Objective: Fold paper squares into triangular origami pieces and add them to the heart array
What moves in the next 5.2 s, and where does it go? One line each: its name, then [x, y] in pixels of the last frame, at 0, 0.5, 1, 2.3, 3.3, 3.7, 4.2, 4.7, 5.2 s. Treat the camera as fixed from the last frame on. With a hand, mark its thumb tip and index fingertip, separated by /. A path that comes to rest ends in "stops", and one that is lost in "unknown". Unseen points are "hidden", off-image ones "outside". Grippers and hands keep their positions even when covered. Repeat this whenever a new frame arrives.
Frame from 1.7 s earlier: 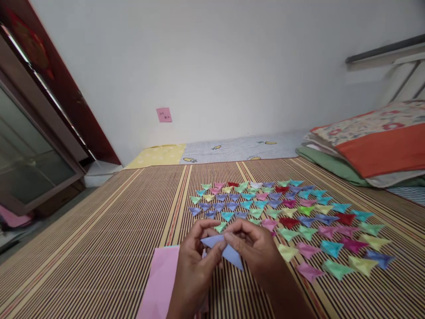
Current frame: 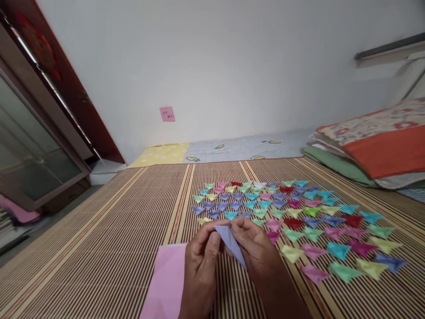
lavender folded origami paper: [230, 242] [227, 238] [212, 229] [231, 240] [241, 238] [235, 238] [229, 236] [228, 239] [223, 241]
left hand: [217, 231]/[227, 222] [232, 237]/[231, 217] [215, 229]/[212, 211] [227, 245]/[214, 213] [228, 243]/[235, 221] [223, 238]/[231, 231] [230, 232]/[224, 232] [224, 230]/[218, 226] [231, 237]/[231, 249]
right hand: [231, 223]/[230, 232] [231, 221]/[233, 227] [227, 231]/[238, 204] [237, 233]/[228, 229] [239, 232]/[237, 225] [239, 233]/[233, 226] [233, 244]/[222, 226] [231, 226]/[230, 234] [228, 234]/[226, 237]

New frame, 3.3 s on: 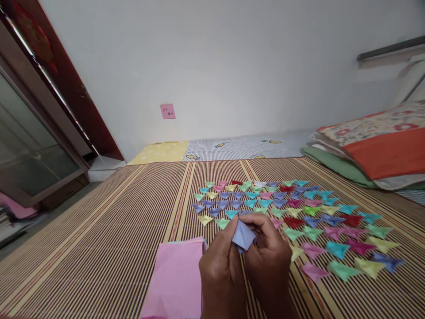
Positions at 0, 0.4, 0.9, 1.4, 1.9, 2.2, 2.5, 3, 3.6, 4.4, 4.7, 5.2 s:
lavender folded origami paper: [243, 236] [237, 236] [232, 234] [231, 237] [225, 239] [234, 238] [225, 227] [233, 230] [229, 237] [232, 248] [218, 230] [223, 234]
left hand: [230, 241]/[238, 219] [226, 236]/[234, 230] [233, 230]/[226, 230] [226, 228]/[220, 224] [233, 235]/[233, 247] [245, 241]/[248, 248] [237, 232]/[234, 233] [243, 237]/[244, 255] [234, 235]/[228, 245] [231, 238]/[226, 246] [215, 224]/[211, 235] [217, 226]/[217, 233]
right hand: [242, 230]/[240, 224] [242, 232]/[235, 224] [236, 242]/[224, 224] [233, 224]/[233, 232] [230, 232]/[228, 235] [238, 223]/[235, 233] [236, 224]/[235, 231] [232, 227]/[234, 232] [234, 227]/[233, 232] [233, 228]/[232, 233] [222, 236]/[228, 246] [229, 228]/[230, 239]

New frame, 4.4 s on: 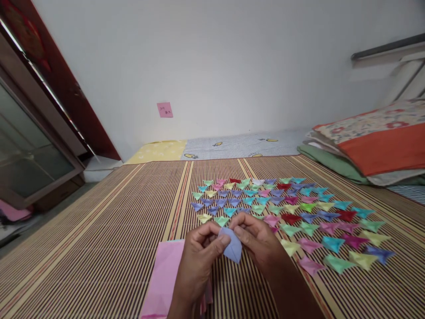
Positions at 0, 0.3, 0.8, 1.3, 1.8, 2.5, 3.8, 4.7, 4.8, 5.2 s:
lavender folded origami paper: [232, 245] [217, 227] [222, 231] [227, 240] [217, 227] [223, 229] [220, 228] [222, 233] stops
left hand: [230, 235]/[226, 243] [215, 222]/[211, 232] [217, 224]/[217, 231] [224, 224]/[222, 245] [207, 218]/[206, 235] [221, 223]/[221, 231] [219, 236]/[220, 227] [221, 245]/[221, 229] [221, 244]/[221, 230] [218, 234]/[223, 233]
right hand: [233, 225]/[231, 231] [222, 233]/[228, 243] [228, 225]/[230, 236] [232, 224]/[229, 232] [224, 229]/[230, 247] [230, 223]/[231, 240] [230, 221]/[228, 215] [233, 236]/[228, 227] [232, 236]/[227, 229] [231, 229]/[231, 236]

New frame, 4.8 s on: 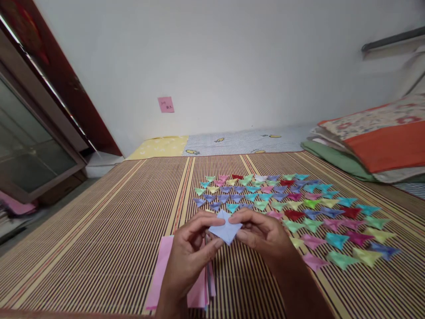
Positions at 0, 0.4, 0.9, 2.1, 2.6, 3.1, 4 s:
lavender folded origami paper: [226, 228] [227, 230] [227, 232] [232, 231] [236, 238] [231, 232] [222, 215]
left hand: [225, 239]/[225, 225] [222, 229]/[227, 228] [223, 222]/[221, 227] [233, 226]/[230, 222] [234, 227]/[233, 237] [231, 227]/[227, 230] [221, 219]/[218, 231]
right hand: [237, 231]/[232, 224] [235, 224]/[235, 231] [231, 221]/[235, 232] [234, 217]/[233, 226] [232, 223]/[231, 225] [236, 217]/[232, 228] [229, 223]/[234, 232]

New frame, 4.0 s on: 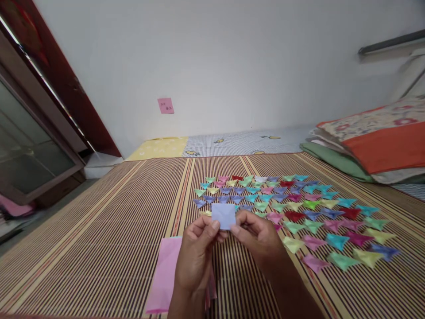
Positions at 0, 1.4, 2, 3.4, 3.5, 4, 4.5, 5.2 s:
lavender folded origami paper: [224, 216] [226, 219] [226, 220] [227, 218] [228, 218] [229, 220] [231, 224] [226, 231]
left hand: [222, 220]/[219, 232] [221, 220]/[226, 218] [227, 228]/[229, 231] [225, 220]/[225, 213] [225, 219]/[224, 213] [230, 222]/[228, 213] [232, 222]/[232, 234] [225, 220]/[223, 229]
right hand: [230, 225]/[235, 234] [238, 220]/[232, 220] [237, 223]/[236, 229] [235, 219]/[238, 228] [235, 220]/[238, 228] [237, 216]/[234, 222] [236, 217]/[229, 224] [233, 221]/[239, 241]

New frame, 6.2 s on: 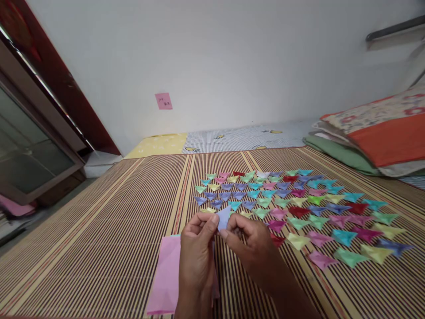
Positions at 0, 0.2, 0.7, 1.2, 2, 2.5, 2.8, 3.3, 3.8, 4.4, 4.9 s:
lavender folded origami paper: [223, 219] [222, 219] [223, 222] [231, 216] [227, 221] [225, 217] [224, 217] [223, 215] [226, 212] [229, 211] [229, 218]
left hand: [220, 216]/[215, 221] [220, 216]/[217, 219] [221, 216]/[217, 212] [236, 220]/[228, 205] [227, 218]/[225, 212] [228, 218]/[223, 215] [229, 220]/[224, 214] [227, 221]/[223, 213] [228, 218]/[221, 206] [226, 219]/[226, 208] [226, 217]/[226, 216]
right hand: [224, 231]/[235, 242] [224, 230]/[232, 238] [228, 224]/[230, 234] [239, 219]/[230, 215] [234, 219]/[230, 217] [233, 219]/[231, 221] [236, 218]/[229, 221] [231, 218]/[230, 224] [236, 214]/[234, 221] [237, 212]/[233, 217] [234, 215]/[234, 221]

